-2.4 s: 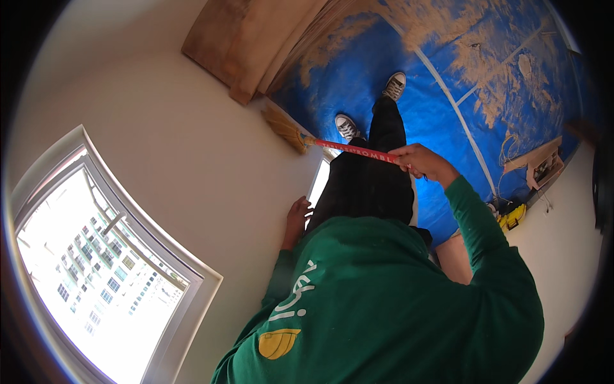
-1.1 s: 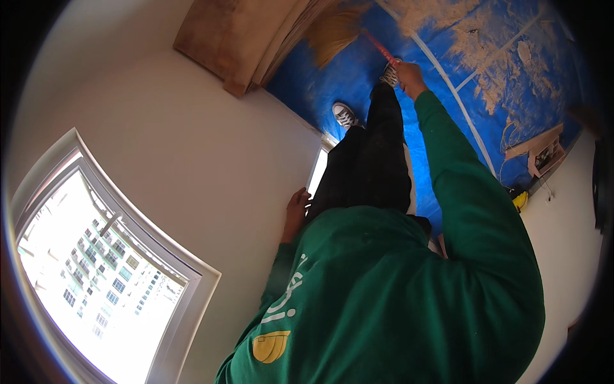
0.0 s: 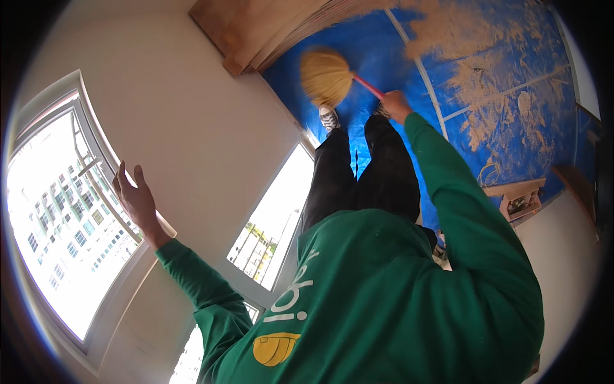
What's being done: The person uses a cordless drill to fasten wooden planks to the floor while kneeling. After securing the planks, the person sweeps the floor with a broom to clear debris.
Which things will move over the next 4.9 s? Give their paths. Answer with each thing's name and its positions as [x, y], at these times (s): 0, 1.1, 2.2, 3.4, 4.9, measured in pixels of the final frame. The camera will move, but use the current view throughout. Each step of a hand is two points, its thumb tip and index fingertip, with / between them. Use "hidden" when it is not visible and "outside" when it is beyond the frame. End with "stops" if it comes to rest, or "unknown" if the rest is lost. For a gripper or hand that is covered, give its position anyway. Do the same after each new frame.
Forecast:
straw broom with red handle: [353, 77] [321, 121] [424, 53] [359, 63] [419, 17]
right hand: [383, 97]/[384, 103] [376, 152]/[382, 156] [471, 130]/[469, 135] [418, 127]/[416, 130] [400, 56]/[398, 61]

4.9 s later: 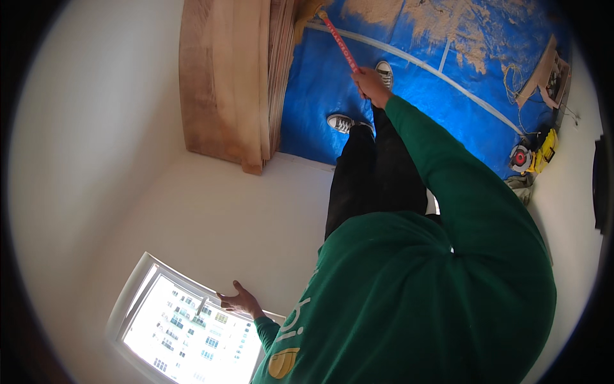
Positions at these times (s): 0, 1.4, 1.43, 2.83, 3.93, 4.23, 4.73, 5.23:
straw broom with red handle: [331, 27] [324, 125] [321, 122] outside outside outside [332, 2] [372, 5]
left hand: [234, 282]/[216, 293] [235, 284]/[217, 294] [234, 284]/[216, 295] [296, 258]/[269, 259] [243, 152]/[241, 147] [265, 157]/[264, 153] [245, 158]/[244, 153] [272, 152]/[272, 148]
right hand: [352, 75]/[354, 81] [385, 148]/[388, 151] [378, 140]/[382, 142] [382, 0]/[387, 9] [382, 28]/[381, 30] [445, 77]/[435, 77] [349, 37]/[348, 42] [437, 86]/[430, 83]

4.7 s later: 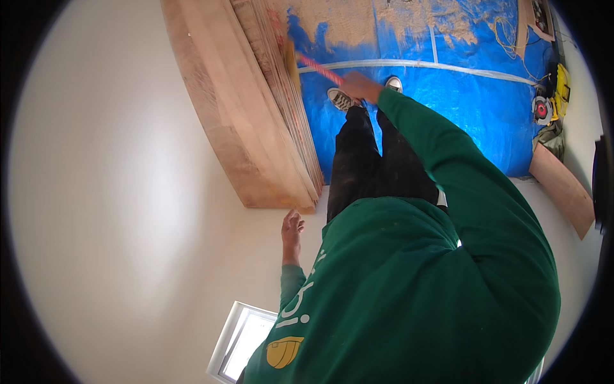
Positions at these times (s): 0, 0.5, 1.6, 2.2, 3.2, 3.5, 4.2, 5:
straw broom with red handle: [310, 63] [342, 65] outside [312, 51] outside outside outside outside
left hand: [297, 216]/[295, 210] [316, 204]/[315, 198] [298, 181]/[298, 177] [284, 170]/[288, 170] [268, 119]/[270, 117] [252, 122]/[253, 121] [279, 140]/[281, 137] [266, 125]/[267, 123]
right hand: [339, 91]/[340, 94] [422, 122]/[417, 117] [419, 34]/[418, 29] [350, 47]/[355, 48] outside outside outside outside

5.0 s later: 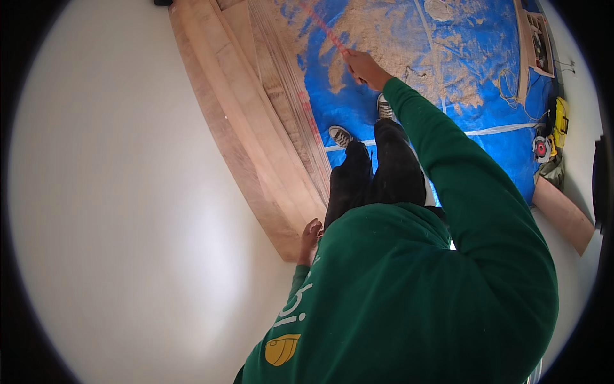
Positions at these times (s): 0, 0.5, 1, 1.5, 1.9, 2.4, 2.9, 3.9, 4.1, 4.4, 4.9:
straw broom with red handle: [313, 13] [358, 93] [323, 72] [339, 12] [348, 124] [378, 12] [337, 121] outside [332, 30] [317, 75] [324, 55]
left hand: [318, 223]/[317, 218] [316, 221]/[314, 215] [307, 220]/[306, 216] [335, 210]/[331, 203] [291, 187]/[290, 182] [305, 214]/[307, 211] [309, 195]/[311, 193] [289, 151]/[290, 150] [299, 155]/[301, 155] [284, 165]/[286, 164] [299, 174]/[301, 173]
right hand: [346, 57]/[343, 60] [436, 124]/[431, 121] [372, 73]/[375, 73] [417, 66]/[412, 64] [396, 123]/[399, 123] [411, 48]/[417, 49] [400, 108]/[406, 109] [380, 13]/[379, 16] [404, 28]/[406, 35] [357, 65]/[366, 69] [399, 70]/[398, 72]

